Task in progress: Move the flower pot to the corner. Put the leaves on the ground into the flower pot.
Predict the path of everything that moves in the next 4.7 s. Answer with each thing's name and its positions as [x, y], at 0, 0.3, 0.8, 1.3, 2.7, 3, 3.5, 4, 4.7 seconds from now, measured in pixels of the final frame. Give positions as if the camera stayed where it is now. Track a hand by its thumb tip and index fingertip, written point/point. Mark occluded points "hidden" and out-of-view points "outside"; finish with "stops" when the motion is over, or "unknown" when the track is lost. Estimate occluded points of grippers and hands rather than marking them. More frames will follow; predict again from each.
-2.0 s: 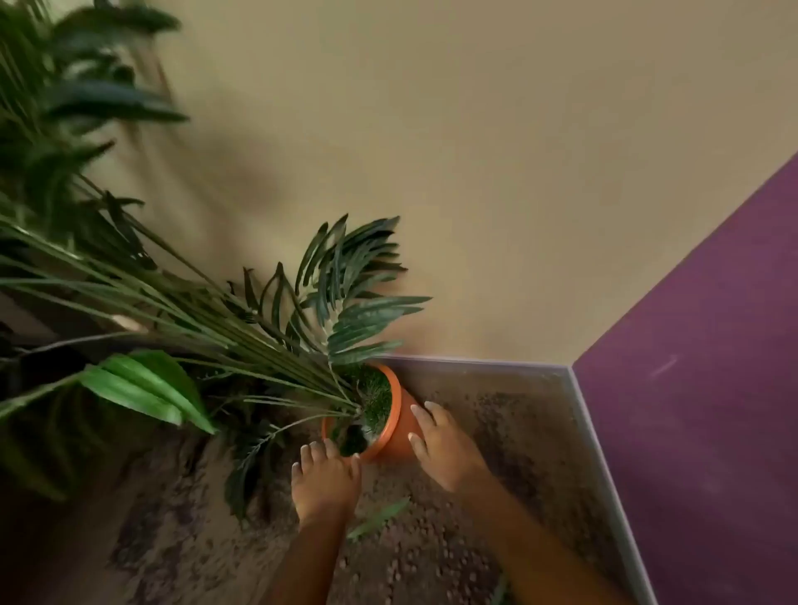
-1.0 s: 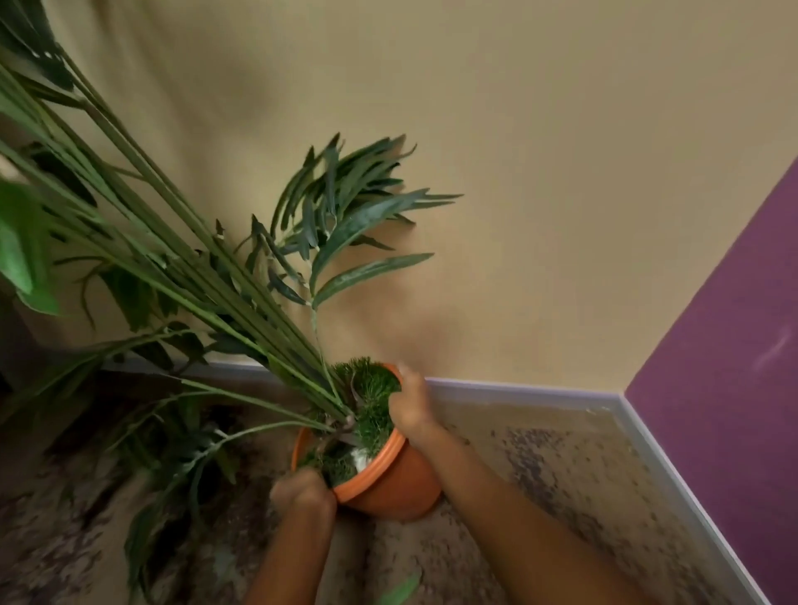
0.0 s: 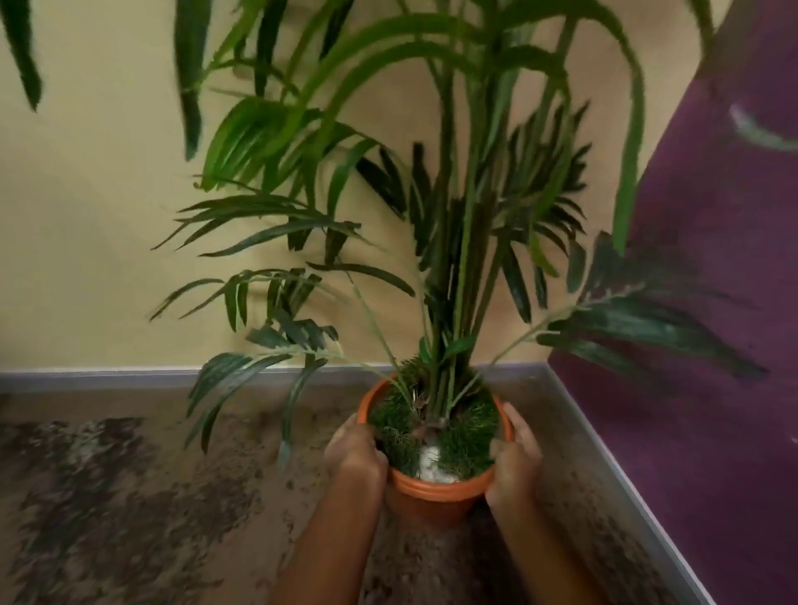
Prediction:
orange flower pot with palm plant: [434, 447] [444, 448] [441, 449] [446, 466] stops
long green loose leaf: outside outside outside outside [530, 580] [517, 516] hidden hidden [399, 426]
thin dark green loose leaf: hidden hidden hidden outside outside [548, 536] [524, 437] [511, 435] [497, 432]
left hand: [381, 431]/[380, 414] [392, 426]/[382, 402] [376, 428]/[376, 410] [410, 468]/[371, 439] [509, 576]/[504, 569] [505, 505]/[497, 492] [390, 416]/[382, 408] [405, 403]/[409, 391] [387, 452]/[376, 406]
right hand: [490, 451]/[501, 409] [503, 463]/[517, 417] [503, 453]/[510, 406] [509, 481]/[514, 443] outside [565, 555]/[559, 551] [534, 468]/[539, 491] [492, 416]/[486, 419] [440, 536]/[424, 520]

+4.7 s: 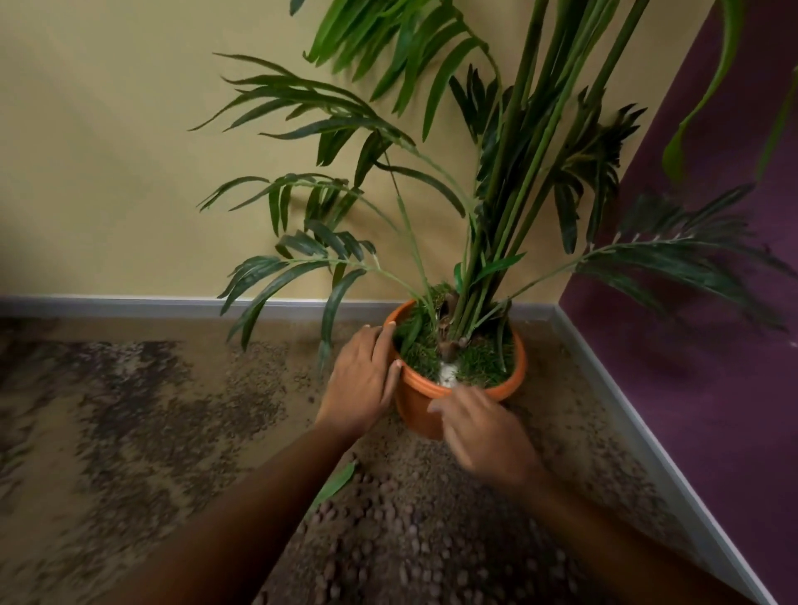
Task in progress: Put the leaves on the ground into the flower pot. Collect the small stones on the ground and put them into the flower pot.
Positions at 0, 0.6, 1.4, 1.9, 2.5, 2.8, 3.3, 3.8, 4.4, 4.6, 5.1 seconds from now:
broad bright green loose leaf: [334, 483] [348, 438] [366, 381] [460, 295] hidden hidden hidden [468, 343] stops
left hand: [399, 355]/[389, 317] [311, 484]/[307, 456] [364, 349]/[357, 373] [432, 353]/[408, 312] [439, 377]/[404, 326] [451, 397]/[430, 341] [486, 524]/[476, 457] outside [518, 597]/[500, 521] outside/[519, 550] [526, 602]/[535, 573]
right hand: [447, 427]/[432, 413] [354, 481]/[332, 464] [395, 394]/[378, 368] [466, 319]/[459, 296] [463, 342]/[441, 312] [479, 348]/[460, 318] [550, 535]/[532, 515] outside [528, 574]/[534, 517] [521, 553]/[508, 508] [581, 603]/[587, 590]

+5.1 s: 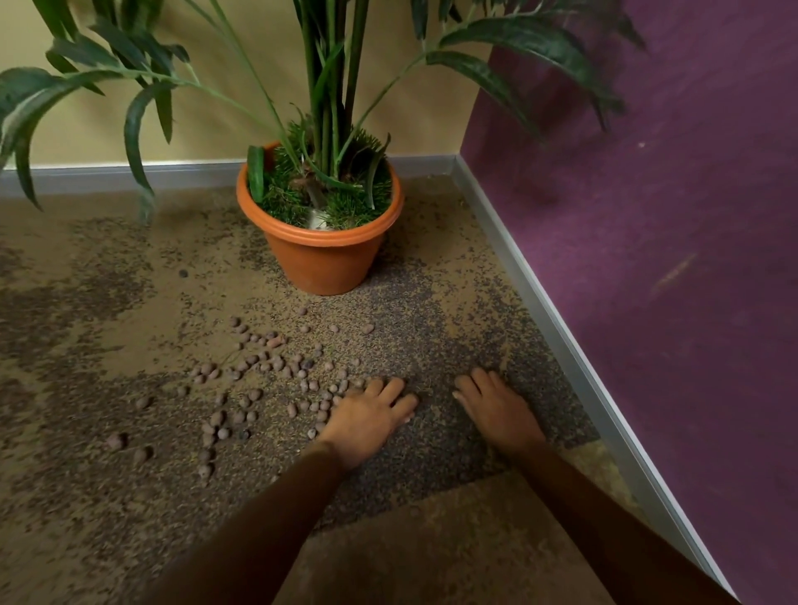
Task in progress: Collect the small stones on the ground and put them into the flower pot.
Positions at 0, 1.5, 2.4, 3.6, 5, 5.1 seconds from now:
handful of small brown stones: hidden [382, 230] [316, 222] stops
left hand: [405, 410]/[417, 389] [324, 250]/[314, 204] [408, 422]/[395, 366] [363, 393]/[364, 351] [297, 389]/[282, 345] [298, 386]/[280, 343]
right hand: [457, 405]/[462, 394] [387, 221]/[357, 208] [473, 383]/[465, 368] [464, 411]/[467, 382] [334, 424]/[345, 415] [336, 431]/[351, 420]

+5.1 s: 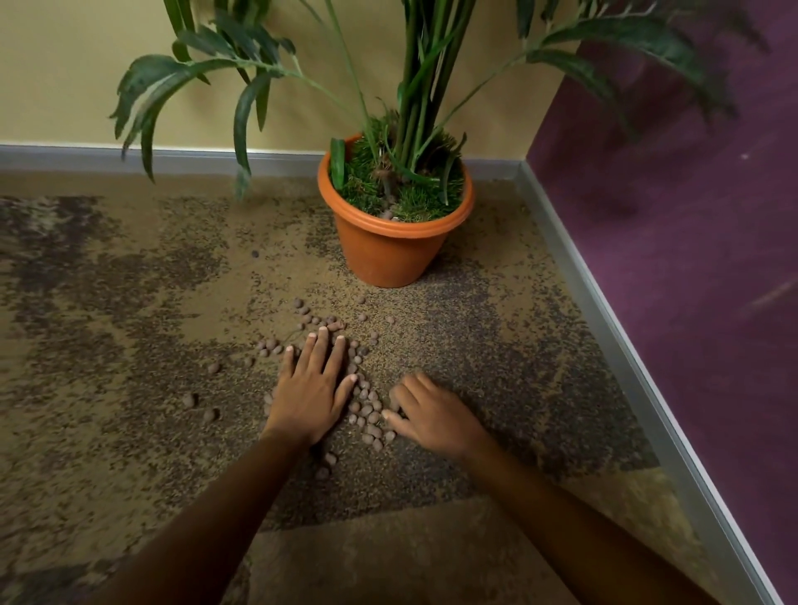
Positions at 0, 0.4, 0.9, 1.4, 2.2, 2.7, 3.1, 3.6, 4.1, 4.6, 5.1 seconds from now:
handful of small brown stones: [391, 403] [410, 360] [419, 195] [392, 203] [392, 203] [392, 203] [392, 203] [392, 203] [392, 203] hidden hidden
handful of small brown stones: hidden [372, 418] [372, 418] [372, 418] [372, 418] [389, 409] [400, 403] [423, 375] [446, 347] [413, 198] [392, 198]
handful of small brown stones: hidden hidden hidden hidden hidden hidden hidden hidden hidden [359, 333] [364, 200]
left hand: [354, 371]/[339, 328] [364, 313]/[346, 270] [376, 279]/[371, 200] [374, 283]/[369, 211] [355, 418]/[339, 387] [364, 441]/[358, 388] [382, 412]/[380, 377] [376, 399]/[368, 384] [362, 357]/[360, 337] [354, 320]/[368, 312] [337, 159]/[370, 156]
right hand: [386, 419]/[401, 410] [397, 352]/[406, 371] [421, 168]/[392, 163] [427, 183]/[421, 184] [353, 449]/[366, 379] [389, 395]/[395, 391] [396, 423]/[399, 386] [408, 386]/[426, 382] [454, 326]/[440, 336] [420, 177]/[399, 176] [434, 230]/[428, 215]

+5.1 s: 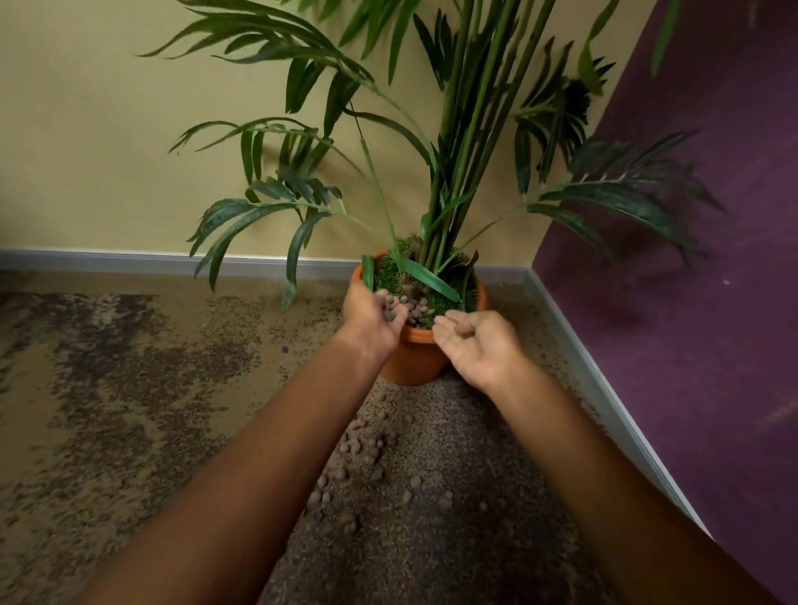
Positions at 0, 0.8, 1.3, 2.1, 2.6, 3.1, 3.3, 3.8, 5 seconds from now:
handful of small brown stones: hidden [446, 499] [446, 499] [446, 499] [469, 495] [492, 490] [480, 470] [445, 411] [417, 309]
left hand: [371, 278]/[399, 277] [415, 379]/[395, 341] [418, 471]/[403, 422] [409, 423]/[411, 392] [417, 461]/[402, 454] [406, 460]/[401, 450] [394, 446]/[394, 437] [445, 403]/[445, 415] [404, 394]/[404, 329]
right hand: [453, 338]/[447, 322] [501, 455]/[482, 446] [522, 415]/[520, 397] [414, 505]/[410, 492] [460, 502]/[455, 491] [482, 485]/[474, 469] [460, 482]/[455, 468] [439, 412]/[410, 408] [441, 320]/[441, 287]

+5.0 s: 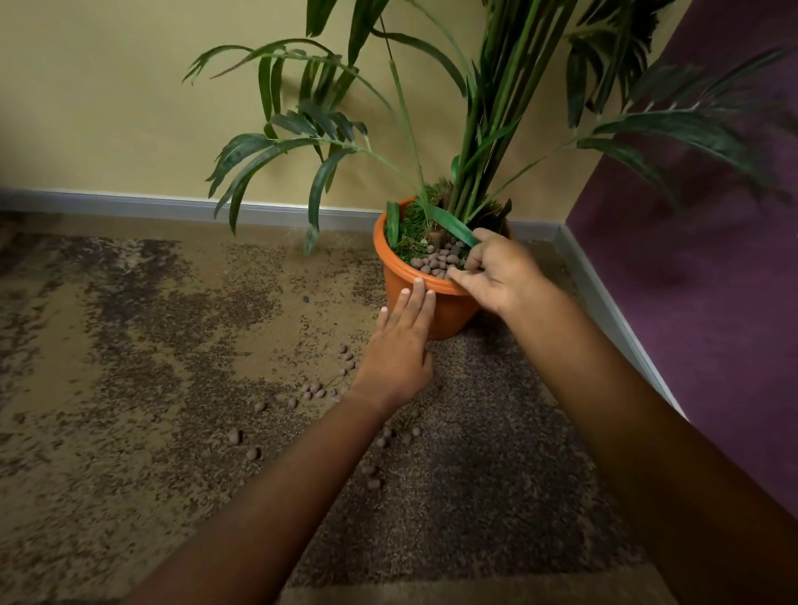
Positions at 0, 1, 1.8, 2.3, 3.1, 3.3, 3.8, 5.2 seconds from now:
handful of small brown stones: hidden [362, 381] [357, 378] [387, 379] [446, 380] [429, 310] hidden [406, 233]
handful of small brown stones: hidden hidden [342, 394] [340, 387] [337, 373] [344, 355] [363, 342] [318, 417]
left hand: [427, 345]/[430, 279] [386, 463]/[362, 421] [344, 416]/[329, 396] [342, 409]/[329, 422] [329, 350]/[338, 338] [335, 331]/[340, 313] [358, 324]/[368, 314] [415, 269]/[424, 252]
right hand: [470, 271]/[471, 236] [370, 459]/[389, 389] [358, 382]/[360, 372] [408, 408]/[417, 396] [433, 363]/[427, 367] [408, 299]/[397, 292] [415, 202]/[412, 212] [397, 291]/[371, 292]

